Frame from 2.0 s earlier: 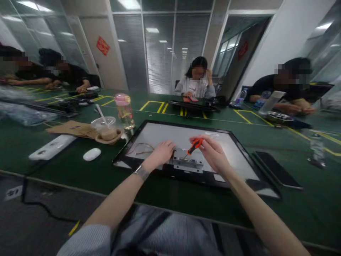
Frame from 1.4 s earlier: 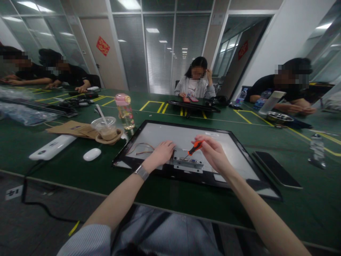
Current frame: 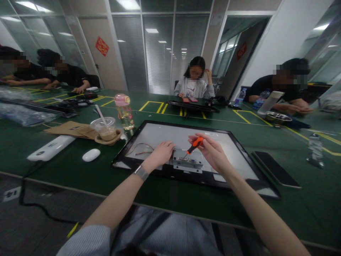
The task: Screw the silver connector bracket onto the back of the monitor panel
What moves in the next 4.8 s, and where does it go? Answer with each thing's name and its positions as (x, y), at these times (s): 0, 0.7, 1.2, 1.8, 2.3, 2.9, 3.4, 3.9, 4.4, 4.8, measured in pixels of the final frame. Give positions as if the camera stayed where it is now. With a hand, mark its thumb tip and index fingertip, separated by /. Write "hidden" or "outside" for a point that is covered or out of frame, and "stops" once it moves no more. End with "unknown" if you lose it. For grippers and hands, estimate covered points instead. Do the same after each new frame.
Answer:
right hand: (203, 140)/(196, 135) (198, 144)/(193, 140) (197, 145)/(193, 140) (199, 143)/(192, 139) (196, 146)/(193, 143) (198, 145)/(194, 145) (197, 146)/(193, 143) (198, 145)/(195, 142) (198, 145)/(196, 144) (199, 142)/(194, 137)

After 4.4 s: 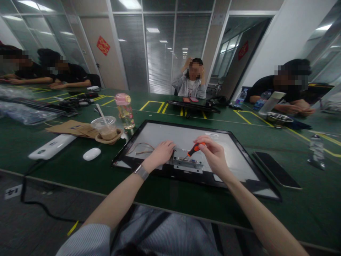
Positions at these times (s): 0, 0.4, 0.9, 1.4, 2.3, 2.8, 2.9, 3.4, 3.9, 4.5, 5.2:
right hand: (199, 145)/(196, 144) (200, 142)/(195, 137) (201, 141)/(196, 135) (200, 142)/(196, 134) (201, 141)/(198, 137) (201, 141)/(201, 138) (202, 140)/(200, 137) (201, 141)/(200, 139) (201, 140)/(199, 137) (202, 139)/(200, 136) (201, 143)/(199, 140)

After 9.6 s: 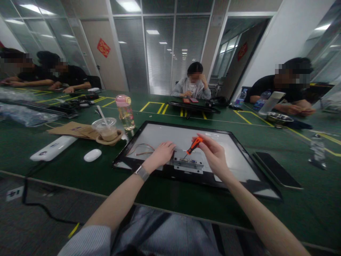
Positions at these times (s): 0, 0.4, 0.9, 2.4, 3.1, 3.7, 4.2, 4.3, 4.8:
right hand: (199, 143)/(196, 135) (203, 142)/(199, 139) (200, 144)/(196, 139) (202, 144)/(199, 141) (204, 141)/(199, 136) (201, 143)/(196, 137) (198, 146)/(196, 142) (198, 145)/(197, 142) (198, 146)/(195, 137)

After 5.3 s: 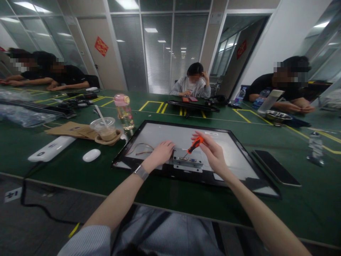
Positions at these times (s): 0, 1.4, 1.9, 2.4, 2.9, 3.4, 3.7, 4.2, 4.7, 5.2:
orange and black screwdriver: (193, 147) (191, 148) (192, 148) (206, 139) (207, 148) (204, 150) (201, 148) (206, 147) stops
right hand: (200, 143)/(194, 132) (197, 145)/(193, 132) (194, 146)/(192, 134) (211, 135)/(215, 123) (206, 141)/(207, 132) (203, 143)/(205, 135) (203, 142)/(200, 134) (213, 133)/(208, 135) (205, 139)/(202, 139) (208, 138)/(203, 137)

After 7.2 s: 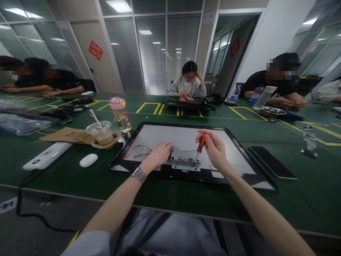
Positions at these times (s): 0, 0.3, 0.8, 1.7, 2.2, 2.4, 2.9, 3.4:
right hand: (205, 135)/(198, 133) (202, 137)/(200, 139) (207, 134)/(200, 134) (198, 140)/(199, 139) (199, 141)/(197, 134) (204, 139)/(199, 136) (207, 136)/(202, 138) (200, 139)/(199, 135)

